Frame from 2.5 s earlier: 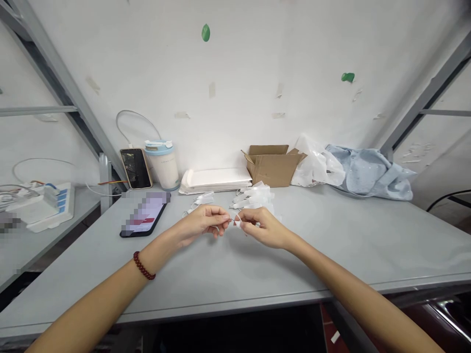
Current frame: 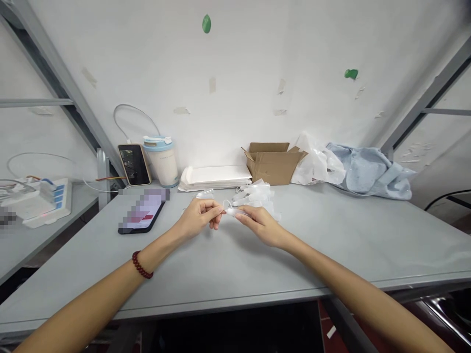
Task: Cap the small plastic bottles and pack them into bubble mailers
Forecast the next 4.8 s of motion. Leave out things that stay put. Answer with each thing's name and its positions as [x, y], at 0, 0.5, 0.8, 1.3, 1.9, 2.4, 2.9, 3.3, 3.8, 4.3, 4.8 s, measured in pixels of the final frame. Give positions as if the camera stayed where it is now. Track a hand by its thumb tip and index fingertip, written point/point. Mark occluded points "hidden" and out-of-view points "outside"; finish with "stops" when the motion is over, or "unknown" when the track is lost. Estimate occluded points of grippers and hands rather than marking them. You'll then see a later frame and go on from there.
small clear plastic bottle: [234, 212] [234, 207] [235, 208] [233, 213] [207, 216] [208, 207] stops
left hand: [226, 208]/[219, 220] [222, 194]/[225, 208] [223, 200]/[222, 211] [227, 208]/[222, 219] [194, 220]/[187, 227] [197, 212]/[190, 217] [195, 210]/[190, 217] [202, 210]/[195, 220] [229, 224]/[230, 231] [230, 224]/[226, 230] [229, 220]/[226, 227]
right hand: [236, 213]/[243, 225] [235, 210]/[234, 218] [237, 208]/[237, 218] [236, 214]/[240, 225] [243, 211]/[239, 203] [240, 213]/[236, 203] [244, 210]/[234, 206] [242, 208]/[238, 208] [235, 213]/[238, 211] stops

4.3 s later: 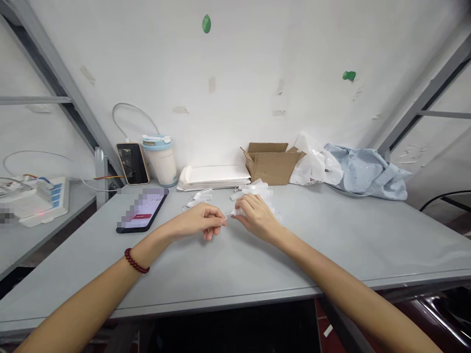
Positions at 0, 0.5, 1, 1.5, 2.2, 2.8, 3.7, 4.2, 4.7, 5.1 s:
small clear plastic bottle: [238, 213] [238, 213] [238, 215] [234, 222] [233, 226] [236, 219] [212, 221] [208, 215] [211, 215] [212, 211]
left hand: [228, 223]/[224, 229] [228, 219]/[225, 227] [229, 220]/[223, 229] [229, 226]/[225, 233] [226, 228]/[224, 235] [226, 217]/[226, 230] [198, 221]/[191, 230] [191, 216]/[185, 223] [209, 216]/[199, 218] [210, 213]/[206, 213]
right hand: [233, 213]/[236, 212] [234, 213]/[236, 213] [232, 215]/[236, 216] [233, 219]/[238, 226] [235, 221]/[238, 232] [233, 218]/[235, 221] [249, 206]/[243, 208] [251, 211]/[244, 209] [252, 212]/[244, 206] [250, 211]/[239, 207]

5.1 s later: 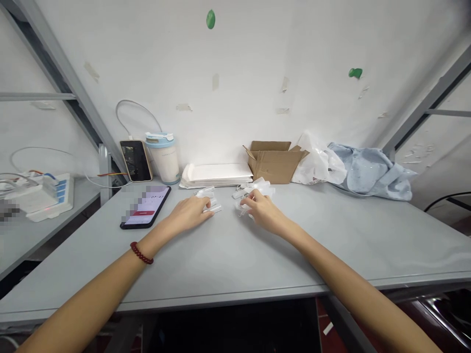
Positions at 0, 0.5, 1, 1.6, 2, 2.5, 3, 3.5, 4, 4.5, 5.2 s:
small clear plastic bottle: [247, 202] [249, 202] [244, 204] [243, 204] [242, 205] [241, 211] [238, 214] [238, 215] [240, 211] [230, 207] [225, 208]
left hand: [213, 211]/[209, 210] [227, 213]/[226, 207] [230, 210]/[228, 217] [229, 208]/[227, 214] [229, 208]/[227, 214] [231, 215]/[226, 223] [233, 217]/[228, 225] [234, 219]/[227, 227] [231, 209]/[229, 222] [218, 209]/[215, 216] unknown
right hand: [252, 209]/[241, 205] [244, 201]/[243, 199] [243, 202]/[243, 203] [244, 202]/[243, 203] [243, 202]/[242, 204] [240, 207]/[242, 214] [240, 209]/[240, 214] [238, 210]/[240, 215] [242, 203]/[246, 213] [251, 196]/[253, 201] [264, 215]/[255, 212]

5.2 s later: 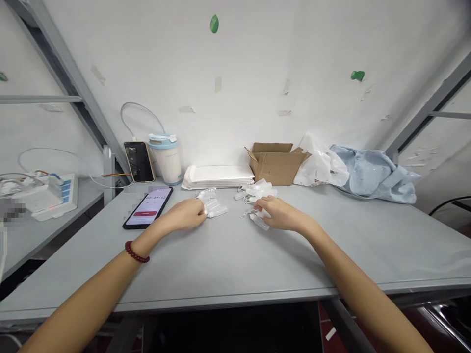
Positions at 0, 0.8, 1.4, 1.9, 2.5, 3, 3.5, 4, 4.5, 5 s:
small clear plastic bottle: [259, 222] [261, 221] [250, 216] [249, 215] [251, 214] [249, 215] [248, 218] [245, 205] stops
right hand: [266, 217]/[256, 213] [256, 213]/[250, 206] [247, 220]/[241, 211] [246, 219]/[241, 210] [247, 217]/[243, 209] [245, 220]/[241, 213] [245, 223]/[241, 217] [245, 208]/[242, 206] [244, 210]/[242, 209] [241, 213]/[238, 209]

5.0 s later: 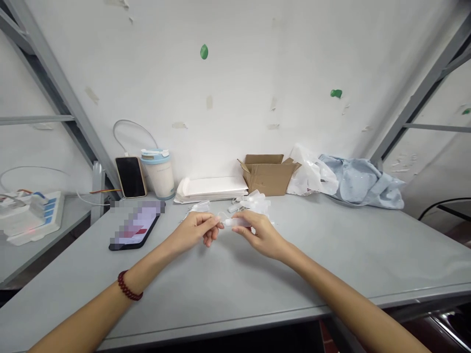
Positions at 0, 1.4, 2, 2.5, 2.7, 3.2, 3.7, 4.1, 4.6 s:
small clear plastic bottle: [235, 223] [234, 227] [205, 208] [204, 210] [204, 210] hidden hidden hidden hidden
small clear plastic bottle: hidden hidden [255, 236] [252, 233] [248, 234] [243, 227] [239, 231] stops
left hand: [222, 218]/[221, 233] [224, 229]/[218, 237] [199, 209]/[196, 217] [192, 211]/[184, 225] [199, 212]/[190, 227] [221, 223]/[220, 231] stops
right hand: [234, 228]/[232, 224] [234, 231]/[230, 226] [248, 222]/[247, 220] [250, 239]/[250, 229] [253, 243]/[249, 232] [243, 233]/[239, 226] [240, 238]/[236, 230] stops

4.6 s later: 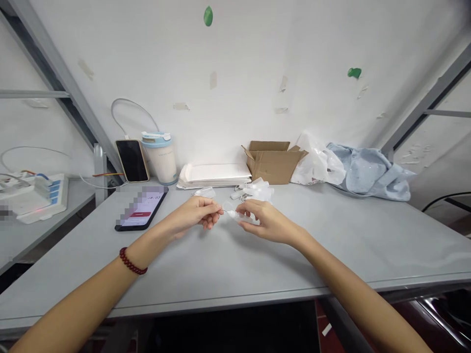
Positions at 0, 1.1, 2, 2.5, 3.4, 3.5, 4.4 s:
small clear plastic bottle: [241, 217] [234, 218] [234, 219] [233, 218] [214, 200] [211, 199] hidden
small clear plastic bottle: hidden [269, 212] [269, 212] [269, 212] hidden hidden [250, 220]
left hand: [225, 207]/[220, 218] [229, 212]/[224, 223] [229, 214]/[225, 225] [228, 217]/[222, 225] [211, 199]/[206, 206] [204, 196]/[199, 203] [223, 213]/[221, 220]
right hand: [242, 223]/[237, 216] [235, 224]/[237, 222] [234, 224]/[235, 220] [233, 224]/[233, 219] [245, 217]/[246, 211] [253, 214]/[258, 216] [257, 227]/[261, 227]

